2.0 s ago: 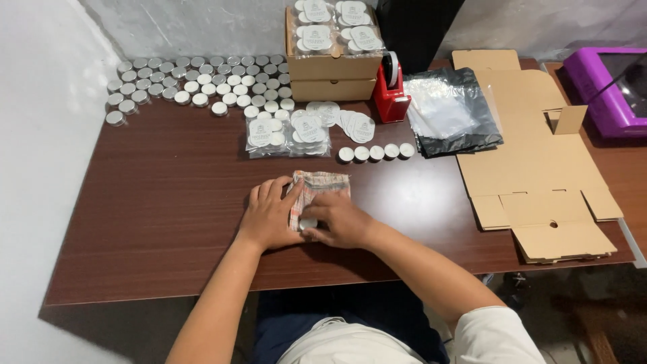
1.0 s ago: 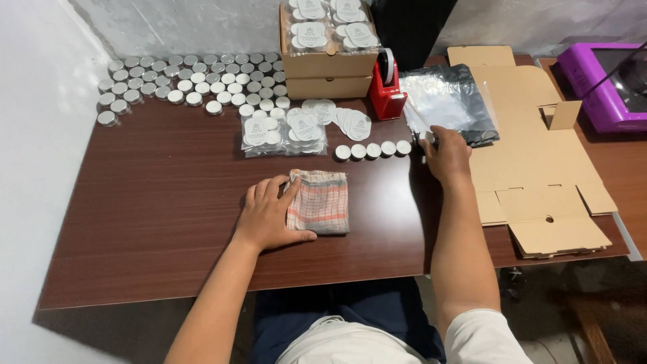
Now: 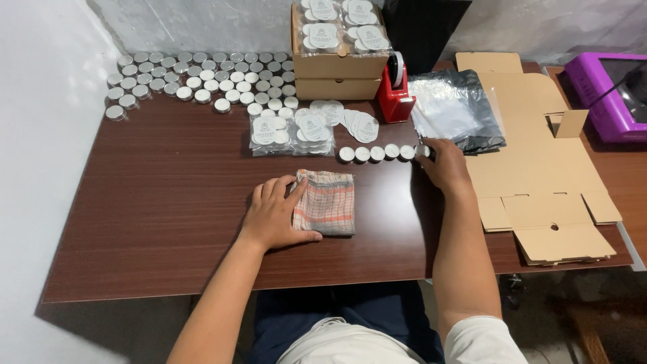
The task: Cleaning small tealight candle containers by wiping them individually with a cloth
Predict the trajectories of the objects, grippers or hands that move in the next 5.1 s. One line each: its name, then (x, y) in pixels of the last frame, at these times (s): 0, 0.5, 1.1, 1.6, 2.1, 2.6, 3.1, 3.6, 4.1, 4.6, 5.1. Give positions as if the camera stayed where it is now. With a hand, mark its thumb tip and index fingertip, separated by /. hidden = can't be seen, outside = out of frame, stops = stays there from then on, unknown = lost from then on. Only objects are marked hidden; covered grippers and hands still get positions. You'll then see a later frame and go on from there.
white tealight candle in metal cup: (221, 105) (221, 105) (226, 121) (230, 134) (316, 206) (312, 211) (316, 193) (314, 199) (305, 222) (317, 197) (314, 199)
left hand: (320, 241)/(305, 181) (320, 241)/(306, 183) (231, 125)/(230, 104) (234, 135)/(231, 128) (324, 220)/(326, 194) (321, 248)/(312, 181) (322, 242)/(309, 187) (321, 248)/(308, 186) (316, 251)/(309, 186) (321, 250)/(308, 187) (321, 250)/(307, 186)
right hand: (422, 156)/(424, 141) (360, 177)/(351, 159) (324, 199)/(322, 186) (325, 199)/(323, 187) (331, 197)/(326, 184) (312, 223)/(309, 206) (318, 204)/(313, 188) (316, 211)/(313, 196) (306, 233)/(300, 219) (318, 209)/(314, 193) (315, 209)/(312, 195)

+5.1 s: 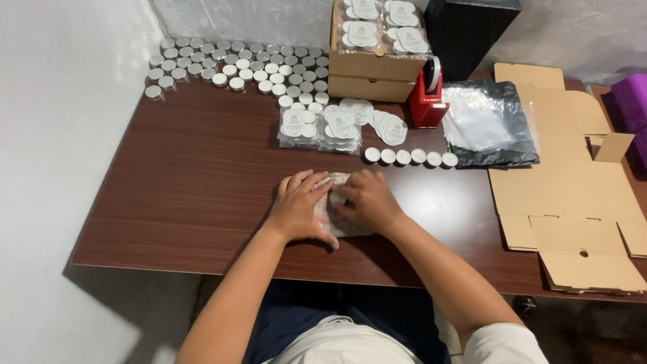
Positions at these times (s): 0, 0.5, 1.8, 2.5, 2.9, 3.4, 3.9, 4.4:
white tealight candle in metal cup: (338, 197) (327, 219) (341, 193) (337, 197) (325, 218) (339, 192) (339, 196) (328, 219)
right hand: (336, 208)/(335, 193) (327, 227)/(324, 214) (339, 203)/(339, 189) (336, 209)/(337, 194) (325, 227)/(321, 214) (336, 203)/(338, 190) (338, 204)/(340, 190) (327, 230)/(325, 215)

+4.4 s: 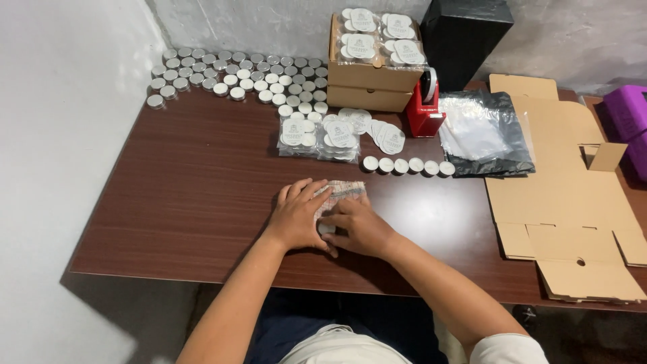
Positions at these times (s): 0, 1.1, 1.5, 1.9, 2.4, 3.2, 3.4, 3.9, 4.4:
white tealight candle in metal cup: (327, 226) (339, 202) (327, 225) (337, 207) (327, 225) (346, 193) (335, 207) (330, 222) (378, 180)
right hand: (326, 237)/(323, 222) (337, 213)/(337, 199) (325, 234)/(322, 219) (336, 217)/(336, 201) (325, 234)/(323, 220) (344, 202)/(347, 190) (333, 218)/(336, 206) (330, 232)/(326, 216) (377, 189)/(380, 180)

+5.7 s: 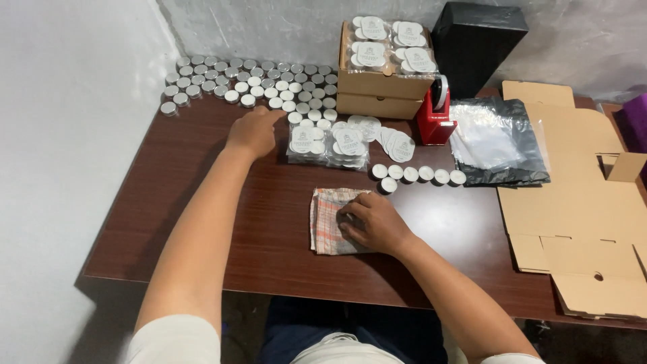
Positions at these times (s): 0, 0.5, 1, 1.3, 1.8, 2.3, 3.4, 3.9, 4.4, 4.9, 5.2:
white tealight candle in metal cup: (294, 117) (278, 131) (317, 205) (346, 225) (338, 231) (340, 223) (344, 208) (331, 236) (348, 207) (332, 229) (341, 215)
left hand: (270, 129)/(283, 116) (270, 138)/(272, 132) (317, 217)/(314, 196) (348, 254)/(338, 201) (338, 257)/(332, 194) (340, 256)/(330, 193) (333, 254)/(322, 191) (333, 264)/(324, 208) (333, 255)/(323, 206) stops
right hand: (343, 224)/(343, 214) (345, 224)/(344, 213) (343, 227)/(342, 215) (351, 221)/(347, 210) (336, 243)/(334, 227) (335, 234)/(339, 220) (342, 217)/(344, 205) (329, 246)/(327, 231) (347, 218)/(347, 204) (334, 232)/(333, 217) (339, 225)/(341, 213)

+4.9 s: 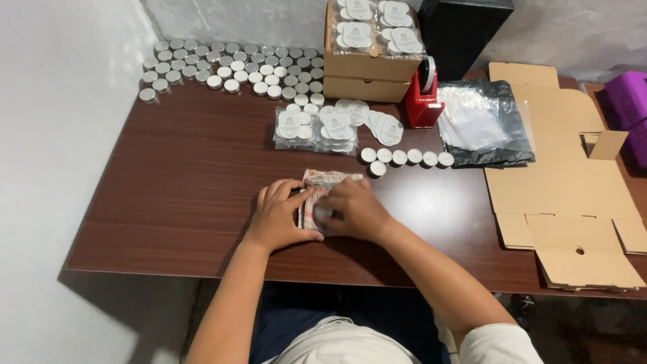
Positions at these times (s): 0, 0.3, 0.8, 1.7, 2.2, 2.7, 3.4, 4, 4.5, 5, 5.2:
white tealight candle in metal cup: (322, 212) (332, 199) (323, 219) (323, 220) (334, 204) (340, 188) (332, 204) (326, 219) (341, 187) (321, 221) (331, 207)
left hand: (323, 240)/(313, 190) (324, 240)/(313, 190) (321, 240)/(313, 191) (321, 240)/(315, 191) (323, 243)/(313, 190) (323, 244)/(314, 191) (312, 207)/(313, 193) stops
right hand: (325, 217)/(324, 202) (331, 210)/(332, 197) (321, 230)/(318, 217) (326, 225)/(322, 208) (329, 214)/(331, 196) (338, 198)/(341, 182) (327, 217)/(328, 201) (321, 230)/(322, 216) (337, 197)/(340, 184) (320, 232)/(317, 217) (326, 218)/(329, 204)

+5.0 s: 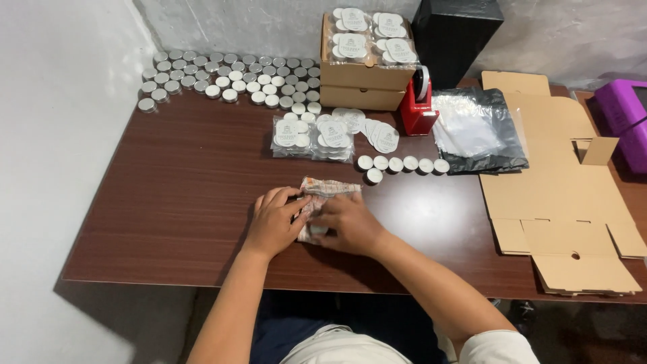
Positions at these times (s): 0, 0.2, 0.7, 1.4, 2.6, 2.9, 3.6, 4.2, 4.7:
white tealight candle in metal cup: (318, 229) (328, 214) (335, 202) (336, 204) (339, 193) (341, 195) (323, 223) (325, 218) (338, 195)
right hand: (317, 239)/(314, 224) (324, 226)/(327, 211) (334, 213)/(333, 199) (332, 214)/(333, 201) (334, 203)/(336, 190) (337, 204)/(338, 192) (324, 233)/(320, 219) (320, 228)/(322, 214) (334, 205)/(335, 192)

